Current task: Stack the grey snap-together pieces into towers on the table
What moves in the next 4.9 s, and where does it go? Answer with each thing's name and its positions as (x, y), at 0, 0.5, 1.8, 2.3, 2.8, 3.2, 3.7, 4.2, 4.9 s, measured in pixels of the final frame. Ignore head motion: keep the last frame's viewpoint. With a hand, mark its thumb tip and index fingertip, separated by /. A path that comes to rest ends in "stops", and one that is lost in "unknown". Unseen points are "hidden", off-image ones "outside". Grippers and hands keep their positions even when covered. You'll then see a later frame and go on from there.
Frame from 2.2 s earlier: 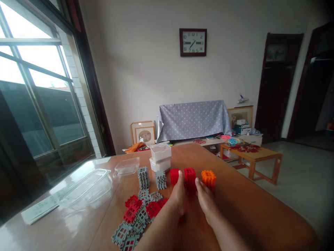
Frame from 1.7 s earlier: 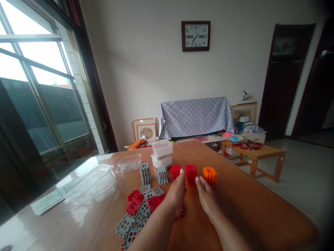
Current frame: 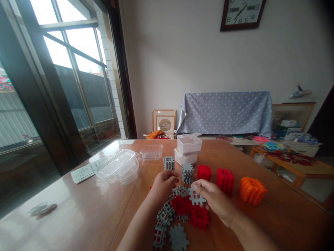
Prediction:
grey lattice snap piece: (197, 196) (194, 203) hidden hidden (196, 201) stops
solid grey snap piece: hidden hidden hidden hidden hidden (177, 186) (181, 187) (183, 181) (185, 165)
red snap piece: (181, 205) (181, 205) (189, 193) (188, 193) (187, 191) (186, 197) (179, 207) stops
left hand: (177, 180)/(179, 178) (169, 180)/(171, 180) (190, 230)/(186, 198) (180, 209)/(181, 206) (176, 194)/(177, 199) (174, 179)/(172, 185) (178, 177)/(175, 182) (177, 175)/(173, 178) (171, 170)/(170, 175)
right hand: (194, 185)/(192, 191) (184, 211)/(181, 193) (193, 189)/(198, 201) (193, 189)/(198, 200) (193, 188)/(198, 198) (189, 194)/(190, 201) (188, 195)/(189, 179) (186, 189)/(182, 175) (188, 171)/(186, 161)

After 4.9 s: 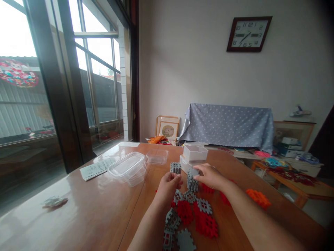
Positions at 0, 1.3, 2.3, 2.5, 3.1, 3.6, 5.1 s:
grey lattice snap piece: (204, 206) hidden (203, 202) (202, 200) (196, 185) (188, 187) (176, 164)
left hand: (182, 174)/(179, 180) (177, 173)/(175, 176) (190, 197)/(191, 197) (190, 197)/(191, 197) (195, 188)/(190, 187) (184, 182)/(186, 180) (164, 164)/(169, 167)
right hand: (196, 177)/(193, 168) (189, 210)/(186, 207) (202, 210)/(204, 205) (202, 206)/(203, 201) (200, 180)/(201, 185) (195, 192)/(191, 182) (181, 168)/(180, 164)

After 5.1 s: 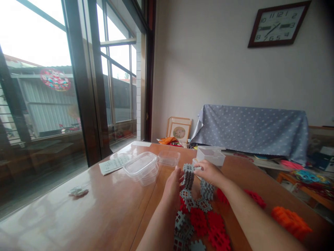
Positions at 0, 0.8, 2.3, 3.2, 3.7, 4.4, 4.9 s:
grey lattice snap piece: (205, 205) (205, 205) (203, 192) (203, 187) (200, 171) (194, 166) (190, 167)
left hand: (178, 167)/(182, 169) (178, 167)/(182, 171) (199, 184)/(199, 195) (197, 188)/(196, 188) (187, 176)/(186, 177) (183, 175)/(183, 176) (183, 177)/(182, 177)
right hand: (195, 172)/(193, 167) (199, 173)/(198, 172) (209, 195)/(209, 198) (208, 197)/(205, 181) (199, 176)/(198, 167) (193, 171)/(193, 162) (189, 197)/(194, 199)

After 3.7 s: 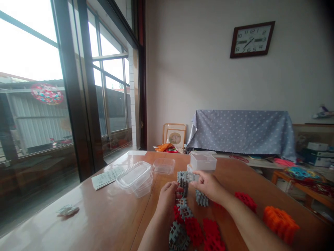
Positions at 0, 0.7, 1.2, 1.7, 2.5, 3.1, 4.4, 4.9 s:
grey lattice snap piece: (193, 177) (187, 172) (183, 174) (183, 174) (183, 174) (183, 174) hidden hidden
grey lattice snap piece: (186, 212) (186, 212) (184, 211) (185, 207) (195, 200) (194, 191) (184, 171) (182, 173)
left hand: (180, 183)/(179, 185) (176, 183)/(176, 184) (176, 185)/(176, 185) (178, 185)/(178, 187) (193, 191)/(191, 193) (185, 188)/(179, 186) (172, 180)/(174, 183) (167, 180)/(170, 184)
right hand: (192, 183)/(191, 174) (187, 178)/(186, 168) (183, 205)/(188, 208) (183, 211)/(188, 207) (196, 185)/(194, 188) (191, 193)/(195, 183) (186, 176)/(187, 168) (187, 193)/(184, 193)

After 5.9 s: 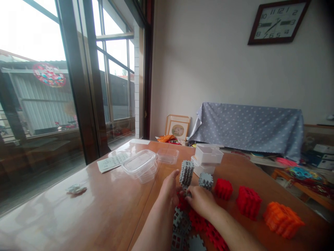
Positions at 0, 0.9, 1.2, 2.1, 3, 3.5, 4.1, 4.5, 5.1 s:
grey lattice snap piece: (184, 192) (193, 180) (195, 177) (196, 177) (194, 174) (190, 160) stops
left hand: (177, 169)/(177, 174) (185, 173)/(184, 175) (194, 178)/(191, 180) (192, 179)/(191, 176) (184, 173)/(184, 173) (179, 170)/(179, 172) (182, 173)/(182, 172) (196, 183)/(195, 182) (190, 176)/(189, 178)
right hand: (188, 198)/(188, 197) (198, 182)/(199, 191) (200, 179)/(197, 185) (202, 180)/(200, 185) (199, 181)/(195, 170) (194, 166)/(191, 158) (204, 169)/(201, 164) (217, 202)/(214, 200) outside/(202, 250)

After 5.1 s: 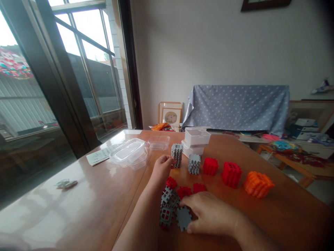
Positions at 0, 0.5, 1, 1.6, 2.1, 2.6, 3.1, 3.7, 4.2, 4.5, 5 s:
solid grey snap piece: (184, 218) (189, 181) (194, 155) stops
grey window snap piece: (166, 215) (166, 215) (166, 215) (166, 215) (175, 202) (180, 198) hidden hidden hidden hidden hidden
grey lattice snap piece: hidden hidden hidden hidden (168, 185) (168, 185) (174, 182) (182, 178) (182, 169) stops
red snap piece: (184, 192) (184, 192) (184, 192) (184, 192) (184, 192) (184, 192) (194, 191) (191, 189) (182, 192) stops
left hand: (175, 159)/(175, 161) (171, 156)/(171, 159) (169, 155)/(169, 158) (160, 153)/(160, 154) (160, 154)/(160, 155) (167, 156)/(168, 157) (190, 208)/(187, 189) (186, 182)/(186, 179) (182, 163)/(184, 165) (181, 164)/(183, 164) (183, 163)/(182, 162)
right hand: (192, 233)/(185, 218) (193, 191)/(189, 182) (194, 161)/(194, 157) (177, 186)/(174, 178) (178, 208)/(168, 199) (196, 190)/(190, 185) (201, 209)/(197, 186) (196, 201)/(196, 190) (191, 178)/(188, 172) (189, 178)/(188, 167) (190, 173)/(191, 171)

